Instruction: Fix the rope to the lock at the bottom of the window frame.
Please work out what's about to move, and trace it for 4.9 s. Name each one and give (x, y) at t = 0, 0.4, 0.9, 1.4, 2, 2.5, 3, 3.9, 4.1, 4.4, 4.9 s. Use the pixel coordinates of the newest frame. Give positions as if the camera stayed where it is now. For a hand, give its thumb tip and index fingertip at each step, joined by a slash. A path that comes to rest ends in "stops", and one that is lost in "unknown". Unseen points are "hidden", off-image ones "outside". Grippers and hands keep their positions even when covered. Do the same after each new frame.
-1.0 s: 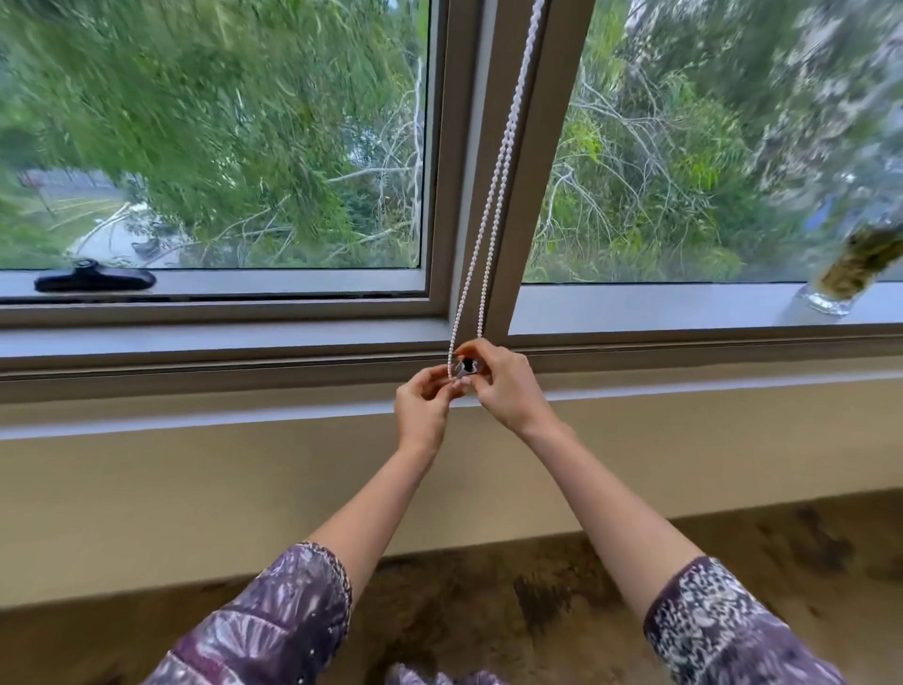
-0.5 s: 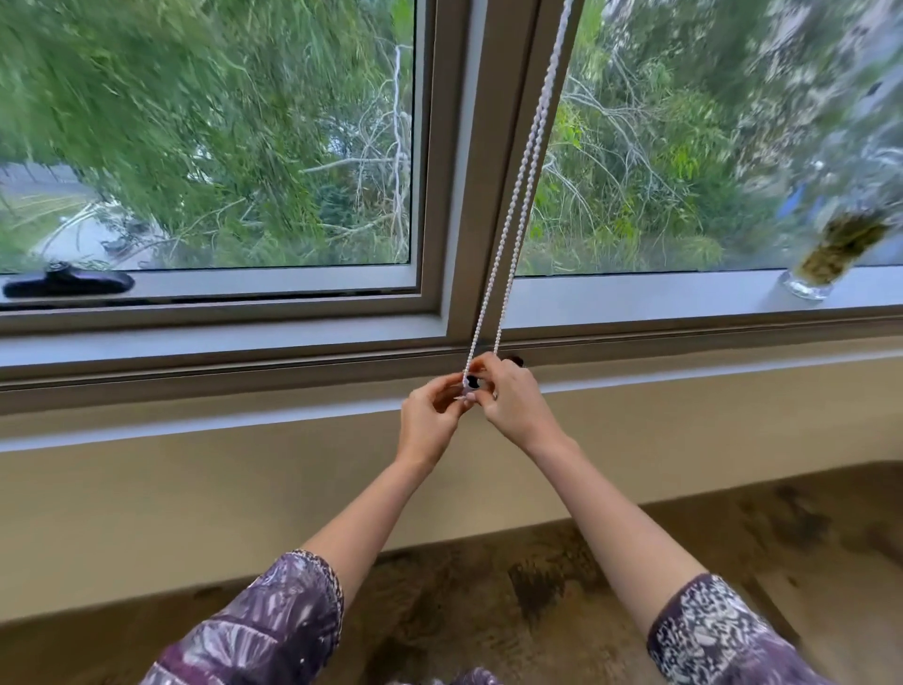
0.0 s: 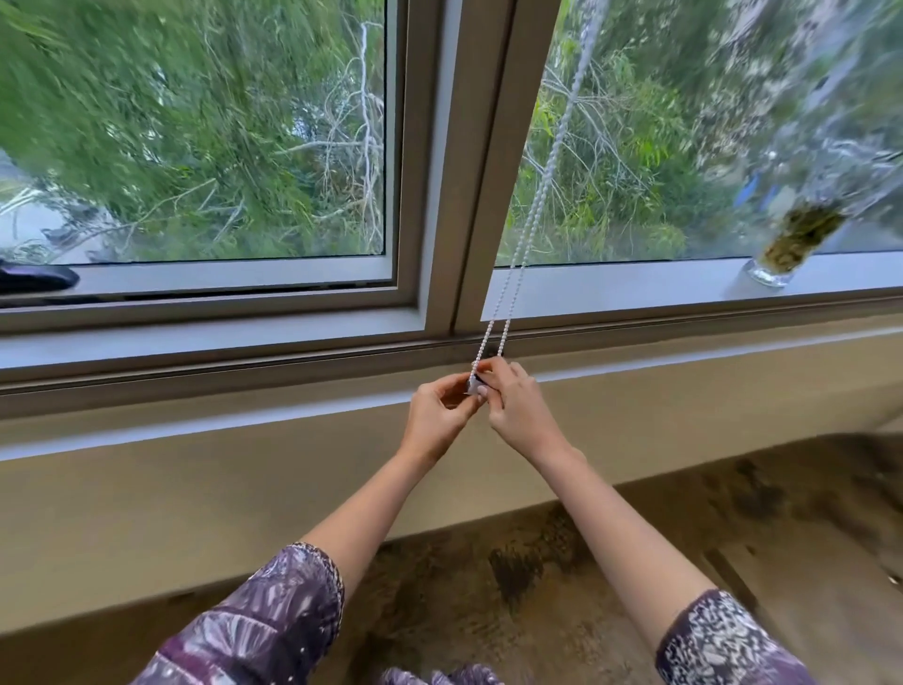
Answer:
white beaded blind cord: (540, 198) (535, 196) (577, 205) (593, 194) (567, 217) (525, 221) (499, 226) (490, 230) (486, 232) (485, 236) (489, 214)
black cylindrical cord lock: (491, 357) (491, 357) (491, 359) (491, 359) (488, 364) (452, 370) (434, 373) stops
left hand: (483, 396)/(483, 380) (485, 396)/(489, 378) (497, 380)/(484, 359) (501, 371)/(483, 357) (496, 371)/(489, 356) (461, 376)/(460, 364) (445, 378)/(442, 362) (429, 378)/(426, 368) (427, 378)/(422, 368) (427, 373)/(428, 368) (434, 373)/(434, 363)
right hand: (485, 390)/(474, 373) (481, 387)/(491, 360) (498, 375)/(505, 364) (517, 364)/(524, 355) (505, 365)/(510, 352) (469, 371)/(470, 353) (449, 372)/(450, 356) (436, 373)/(441, 363) (431, 371)/(441, 365) (431, 360)/(447, 365) (434, 359)/(439, 356)

